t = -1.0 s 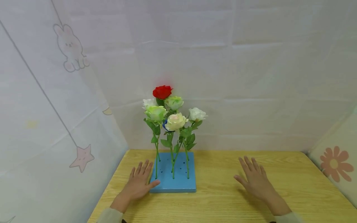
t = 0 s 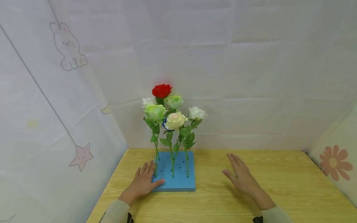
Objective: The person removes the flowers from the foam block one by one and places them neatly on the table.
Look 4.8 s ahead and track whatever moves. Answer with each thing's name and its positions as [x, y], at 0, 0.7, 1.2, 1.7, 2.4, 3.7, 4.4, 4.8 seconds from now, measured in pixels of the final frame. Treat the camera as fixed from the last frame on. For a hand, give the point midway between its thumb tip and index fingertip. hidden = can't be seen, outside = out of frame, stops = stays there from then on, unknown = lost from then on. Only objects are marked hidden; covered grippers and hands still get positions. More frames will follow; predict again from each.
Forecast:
right hand: [221, 162] [209, 158] [201, 156] [193, 155] [185, 155] [180, 161] [181, 157] [184, 156]

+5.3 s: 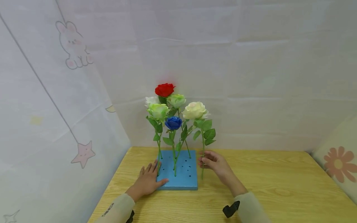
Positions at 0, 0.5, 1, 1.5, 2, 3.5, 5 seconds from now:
cream rose with leafy stem: [202, 128] [214, 129] [223, 132] [230, 137] [229, 144] [215, 159] [209, 165]
right hand: [196, 156] [207, 158] [218, 162] [225, 167] [225, 174] [213, 184] [205, 190]

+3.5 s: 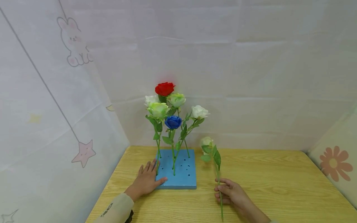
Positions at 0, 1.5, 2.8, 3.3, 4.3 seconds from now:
cream rose with leafy stem: [215, 159] [209, 165] [212, 166] stops
right hand: [212, 183] [204, 190] [203, 182] [194, 173] [183, 161]

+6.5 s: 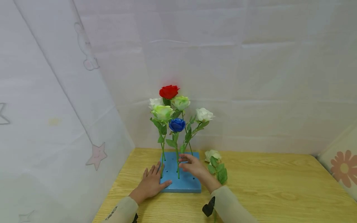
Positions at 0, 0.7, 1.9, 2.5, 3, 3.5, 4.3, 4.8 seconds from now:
blue rose with leafy stem: [176, 140] [177, 143] [179, 146] [180, 146] [184, 134] [190, 133] [203, 137] [211, 142]
right hand: [174, 160] [171, 164] [170, 165] [171, 164] [172, 153] [179, 156] [196, 160] [205, 165]

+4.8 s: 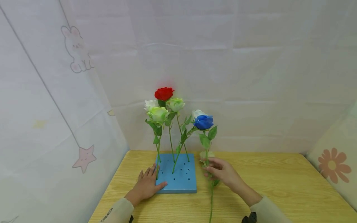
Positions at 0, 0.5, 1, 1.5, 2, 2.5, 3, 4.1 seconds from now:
blue rose with leafy stem: [206, 142] [217, 144] [225, 149] [229, 154] [230, 161] [229, 165] [227, 169] [221, 168]
right hand: [200, 164] [211, 166] [220, 170] [224, 176] [225, 183] [225, 186] [224, 187] [218, 185]

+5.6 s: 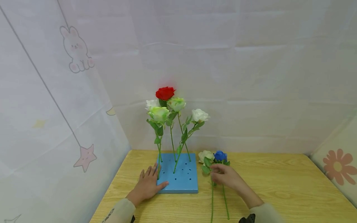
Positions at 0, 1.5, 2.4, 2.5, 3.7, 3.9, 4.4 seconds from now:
right hand: [205, 171] [184, 163] [172, 160] [171, 160] [158, 159] [157, 159] [155, 158]

